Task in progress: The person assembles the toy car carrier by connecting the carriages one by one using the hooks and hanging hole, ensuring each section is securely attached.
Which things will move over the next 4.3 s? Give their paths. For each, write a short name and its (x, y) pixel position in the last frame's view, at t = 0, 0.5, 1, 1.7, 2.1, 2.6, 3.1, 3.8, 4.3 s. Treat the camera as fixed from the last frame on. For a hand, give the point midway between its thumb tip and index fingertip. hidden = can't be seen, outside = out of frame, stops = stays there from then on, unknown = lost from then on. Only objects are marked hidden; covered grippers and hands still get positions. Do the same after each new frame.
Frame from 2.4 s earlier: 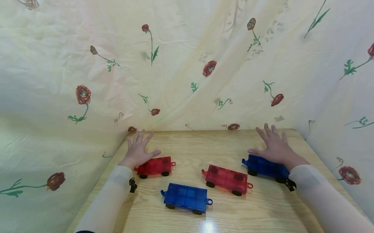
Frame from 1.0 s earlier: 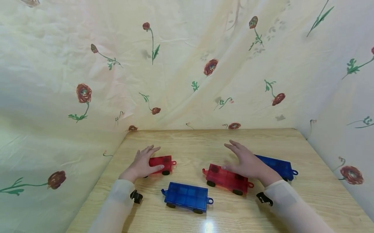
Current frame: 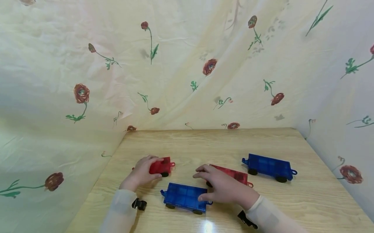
blue toy carriage: (186, 197) (185, 196) (186, 197) (187, 189) (189, 181) (190, 176) stops
red toy carriage: (227, 177) (227, 177) (227, 177) (227, 177) (230, 173) stops
left hand: (169, 167) (167, 169) (166, 169) (162, 166) (160, 166) (161, 166) (165, 169) stops
right hand: (201, 188) (196, 200) (198, 205) (198, 195) (200, 186) (200, 180) stops

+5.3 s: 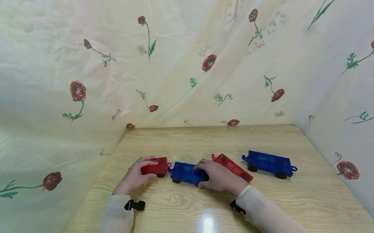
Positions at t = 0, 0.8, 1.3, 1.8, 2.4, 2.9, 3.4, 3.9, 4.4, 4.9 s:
red toy carriage: (150, 166) (150, 167) (150, 169) (148, 169) (145, 169) (142, 169) stops
blue toy carriage: (191, 173) (191, 173) (190, 173) (189, 172) (185, 172) (181, 172) stops
left hand: (164, 170) (163, 171) (162, 173) (161, 174) (159, 174) (157, 172) (166, 164) (189, 169) (195, 174) (194, 176)
right hand: (201, 178) (202, 177) (202, 177) (208, 174) (230, 171) (234, 173) stops

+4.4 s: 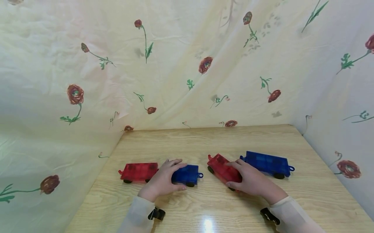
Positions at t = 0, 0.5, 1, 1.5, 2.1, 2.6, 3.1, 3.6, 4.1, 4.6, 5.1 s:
blue toy carriage: (180, 174) (179, 175) (177, 175) (175, 175) (173, 173) (174, 173) stops
red toy carriage: (228, 172) (227, 172) (224, 173) (223, 175) (221, 177) (220, 179) stops
left hand: (193, 176) (192, 177) (190, 177) (188, 177) (185, 175) (186, 175) (188, 177) stops
right hand: (231, 175) (231, 175) (232, 177) (231, 178) (229, 180) (228, 183) stops

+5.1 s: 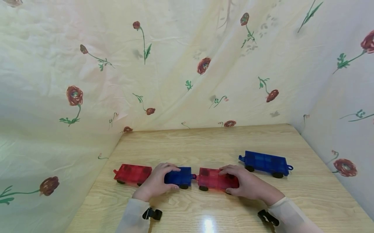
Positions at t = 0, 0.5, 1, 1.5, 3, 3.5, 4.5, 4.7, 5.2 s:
red toy carriage: (134, 174) (132, 174) (130, 174) (130, 174) (130, 174) (130, 174) (127, 174) (126, 174) (124, 174)
blue toy carriage: (174, 176) (171, 176) (169, 176) (169, 177) (169, 177) (169, 177) (164, 178) (163, 178) (160, 179)
red toy carriage: (219, 180) (217, 180) (213, 179) (213, 180) (214, 179) (214, 179) (209, 181) (207, 182) (204, 181)
blue toy carriage: (265, 163) (265, 163) (265, 163) (265, 163) (265, 163) (265, 163) (261, 165) (259, 165) (255, 167)
left hand: (186, 179) (184, 179) (182, 178) (185, 172) (223, 180) (229, 184) (223, 184) (222, 184) (218, 183)
right hand: (227, 183) (227, 183) (232, 177) (247, 166) (267, 159) (267, 159) (263, 164) (262, 164) (258, 166)

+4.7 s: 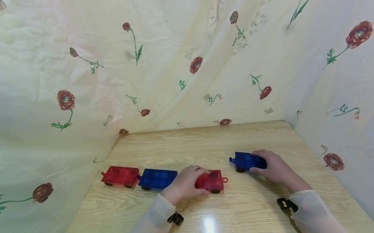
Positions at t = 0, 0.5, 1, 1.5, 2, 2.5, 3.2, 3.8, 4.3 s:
red toy carriage: (203, 181) (200, 180) (199, 179) stops
blue toy carriage: (254, 162) (250, 164) (247, 167) (244, 169) stops
left hand: (218, 182) (214, 181) (212, 180) (211, 179) stops
right hand: (256, 161) (253, 163) (250, 165) (246, 168) (244, 170) stops

